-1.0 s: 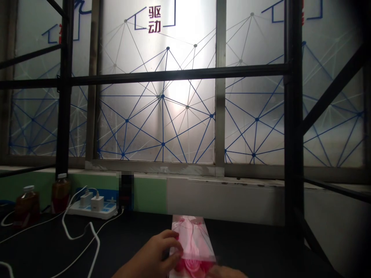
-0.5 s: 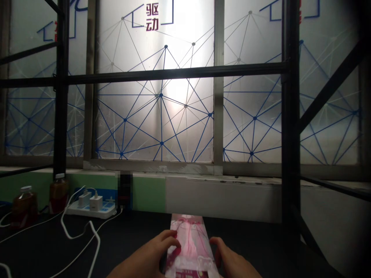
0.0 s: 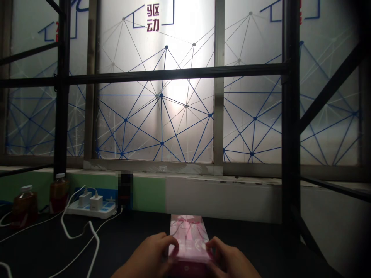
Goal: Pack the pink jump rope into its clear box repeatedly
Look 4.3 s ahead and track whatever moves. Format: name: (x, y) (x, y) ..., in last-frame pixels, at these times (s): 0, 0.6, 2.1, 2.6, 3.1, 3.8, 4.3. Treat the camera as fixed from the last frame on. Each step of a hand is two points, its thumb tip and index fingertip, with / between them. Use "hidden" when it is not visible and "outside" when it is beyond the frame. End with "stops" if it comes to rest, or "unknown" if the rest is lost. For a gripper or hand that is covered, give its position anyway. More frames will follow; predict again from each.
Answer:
clear box with pink jump rope: (190, 246) (189, 246) (193, 243) (194, 235) (192, 245) stops
left hand: (174, 263)/(179, 254) (171, 264)/(178, 253) (179, 246)/(179, 238) (177, 257)/(174, 221) (176, 246)/(179, 234) (175, 266)/(179, 247) (170, 275)/(181, 247)
right hand: (213, 269)/(206, 255) (212, 265)/(206, 254) (212, 271)/(204, 251) (208, 268)/(210, 235) (209, 274)/(205, 250) (210, 275)/(201, 241) outside/(203, 240)

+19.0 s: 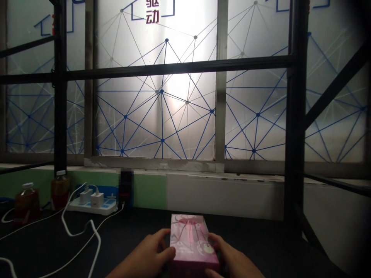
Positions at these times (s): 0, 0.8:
left hand: (175, 249)/(175, 229) (176, 269)/(181, 247)

